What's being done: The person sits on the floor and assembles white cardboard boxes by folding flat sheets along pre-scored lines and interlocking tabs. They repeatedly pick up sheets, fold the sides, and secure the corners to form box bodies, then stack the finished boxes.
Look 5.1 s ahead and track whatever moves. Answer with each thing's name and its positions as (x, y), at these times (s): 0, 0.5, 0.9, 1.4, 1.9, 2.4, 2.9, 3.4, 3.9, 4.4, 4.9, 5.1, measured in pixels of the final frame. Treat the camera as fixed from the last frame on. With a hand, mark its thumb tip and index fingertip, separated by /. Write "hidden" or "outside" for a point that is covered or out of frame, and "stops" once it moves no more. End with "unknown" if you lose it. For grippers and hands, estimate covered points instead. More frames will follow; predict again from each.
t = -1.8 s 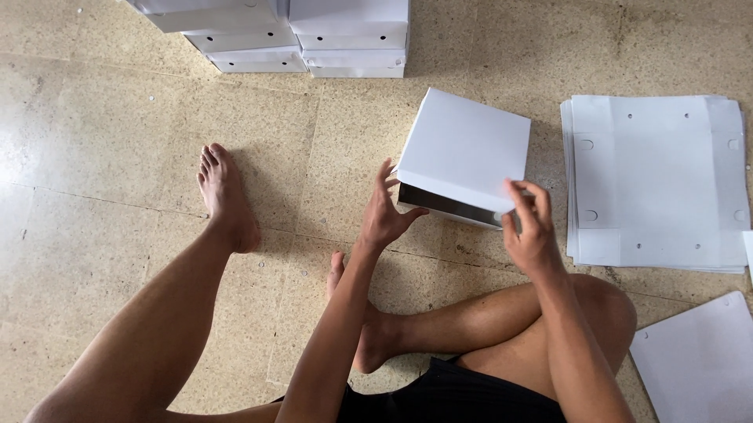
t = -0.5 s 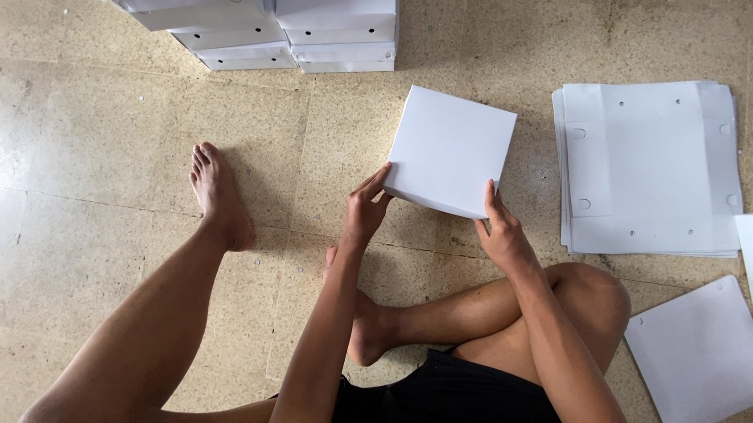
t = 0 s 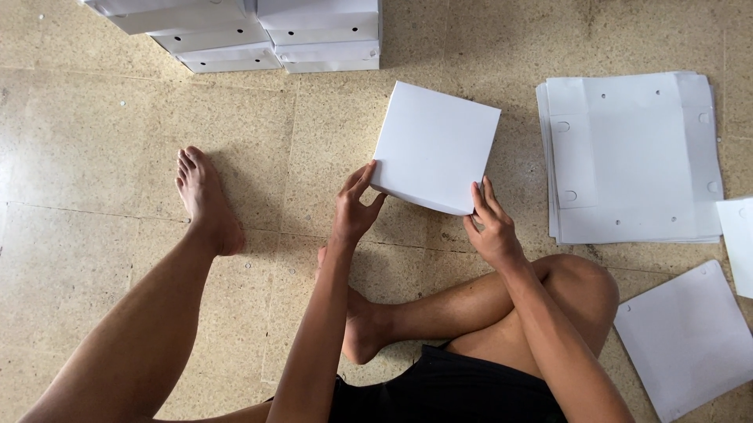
white cardboard box with lid: (435, 148) (427, 140) (420, 138) (413, 136) (411, 134) (410, 136) (424, 171) (431, 164) outside outside stops
left hand: (384, 195)/(374, 162) (387, 191)/(368, 157) (385, 190)/(361, 154) (445, 220)/(453, 171) (433, 203)/(456, 187) (441, 209)/(461, 187) (434, 177)/(441, 138) (388, 178)/(376, 174) (307, 28)/outside (317, 17)/outside (538, 183)/(569, 172) (564, 180)/(598, 165)
right hand: (467, 218)/(474, 183) (463, 205)/(468, 176) (454, 204)/(462, 176) (441, 206)/(454, 172) (441, 203)/(441, 196) (438, 208)/(441, 202) (471, 177)/(495, 136) (451, 172)/(455, 162) outside (375, 6)/outside (545, 200)/(593, 178) (557, 201)/(589, 187)

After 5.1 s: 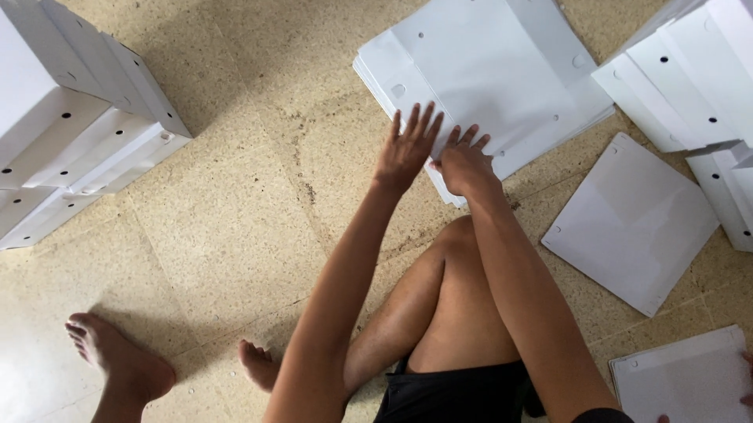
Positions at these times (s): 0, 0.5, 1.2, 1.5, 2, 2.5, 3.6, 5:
foldable white cardboard box-body sheet with grey inside: (485, 82) (480, 71) (456, 88) (459, 92) (453, 97) (429, 93) (301, 229) (247, 208)
left hand: (425, 144)/(443, 115) (436, 221)/(447, 191) (420, 163)/(410, 157) (415, 170)/(408, 164) (399, 174)/(393, 168) (370, 139)/(374, 141) (346, 272)/(344, 269) (312, 262)/(316, 256)
right hand: (433, 165)/(458, 132) (432, 173)/(448, 141) (537, 125)/(544, 115) (586, 100)/(605, 99) (578, 96)/(598, 90) (442, 185)/(415, 127) (329, 274)/(362, 257) (346, 215)/(355, 213)

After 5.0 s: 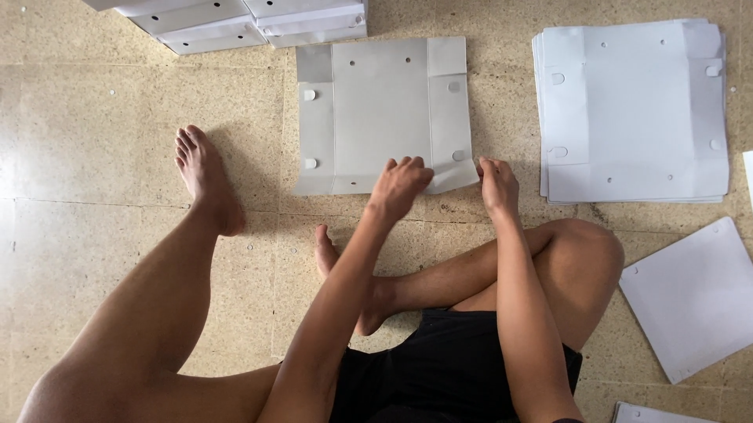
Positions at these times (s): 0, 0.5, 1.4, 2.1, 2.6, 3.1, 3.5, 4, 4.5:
foldable white cardboard box-body sheet with grey inside: (382, 116) (398, 135) (388, 129) (386, 130) (386, 143) (393, 175) (391, 178) (400, 175) (394, 178)
left hand: (412, 190)/(422, 186) (435, 211)/(433, 213) (445, 168)/(442, 165) (442, 174)/(439, 170) (449, 180)/(445, 175) (446, 224)/(448, 222) (438, 212)/(437, 215) (476, 124)/(495, 114) (451, 136)/(462, 133)
right hand: (483, 159)/(481, 164) (463, 164)/(479, 171) (444, 171)/(450, 163) (440, 174)/(446, 167) (447, 177)/(448, 179) (443, 216)/(452, 209) (454, 168)/(462, 160) (482, 154)/(481, 149) (480, 154)/(471, 158)

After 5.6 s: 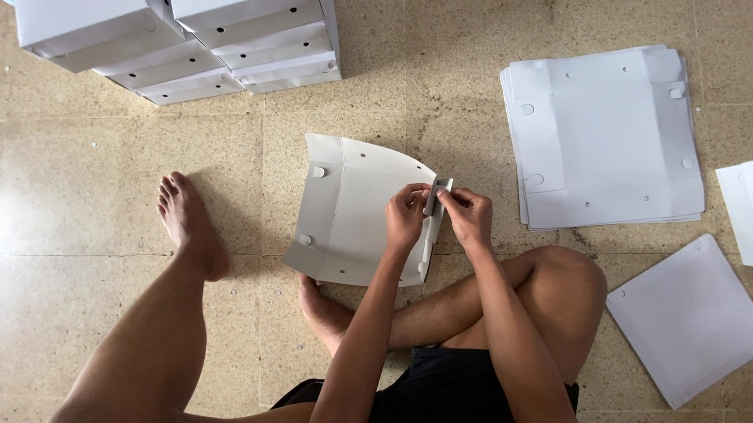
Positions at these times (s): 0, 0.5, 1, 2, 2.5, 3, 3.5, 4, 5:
foldable white cardboard box-body sheet with grey inside: (368, 214) (369, 213) (365, 213) (392, 188) (379, 185) (396, 198) (381, 187) (375, 177) (384, 176)
left hand: (426, 191)/(431, 187) (434, 190)/(435, 187) (431, 193)/(437, 180) (461, 238)/(468, 232) (412, 212)/(414, 185) (409, 222)/(409, 219) (428, 228)/(440, 219) (437, 235)/(426, 233) (436, 238)/(443, 239)
right hand: (437, 191)/(439, 197) (442, 188)/(442, 196) (446, 187)/(443, 193) (450, 185)/(458, 178) (421, 208)/(430, 186) (470, 177)/(470, 176) (478, 180)/(471, 207) (441, 208)/(450, 205) (447, 206)/(456, 201)

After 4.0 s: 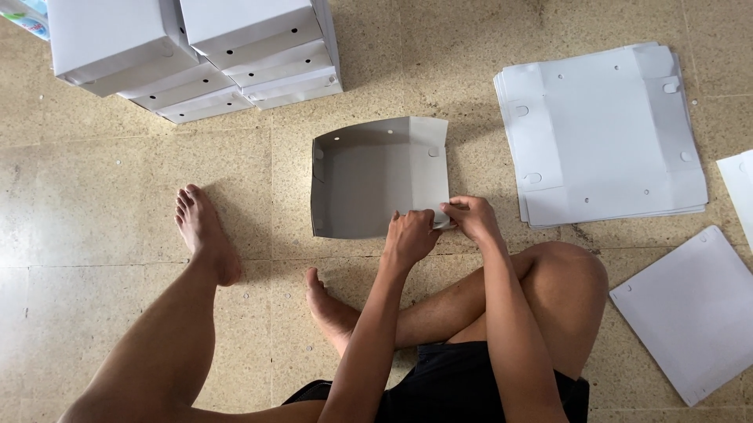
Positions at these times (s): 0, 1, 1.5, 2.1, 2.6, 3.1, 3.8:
left hand: (438, 233)/(428, 232) (437, 236)/(443, 236) (414, 222)/(411, 223) (424, 209)/(421, 208) (433, 206)/(422, 208) (419, 217)/(427, 210) (421, 209)/(420, 204)
right hand: (441, 206)/(450, 205) (448, 206)/(457, 201) (437, 209)/(456, 192) (452, 201)/(430, 177) (436, 198)/(467, 149) (432, 205)/(435, 199) (426, 206)/(428, 198)

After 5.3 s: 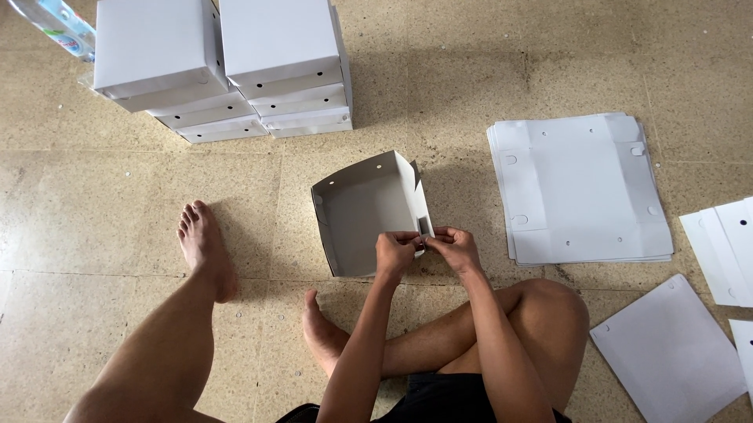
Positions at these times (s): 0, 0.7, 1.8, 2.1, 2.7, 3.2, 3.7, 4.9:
foldable white cardboard box-body sheet with grey inside: (368, 216) (361, 221) (367, 237) (371, 239) (372, 240) (373, 241) (369, 244) (388, 253)
left hand: (420, 238)/(419, 235) (419, 239)/(415, 239) (422, 222)/(424, 213) (419, 223)/(425, 218) (421, 222)/(428, 226) (428, 222)/(431, 222) (429, 225)/(426, 222) (358, 211)/(366, 193)
right hand: (423, 240)/(429, 231) (418, 238)/(422, 228) (433, 222)/(430, 223) (434, 224)/(432, 230) (432, 220)/(432, 226) (433, 226)/(434, 228) (430, 222)/(433, 222) (432, 226)/(429, 207)

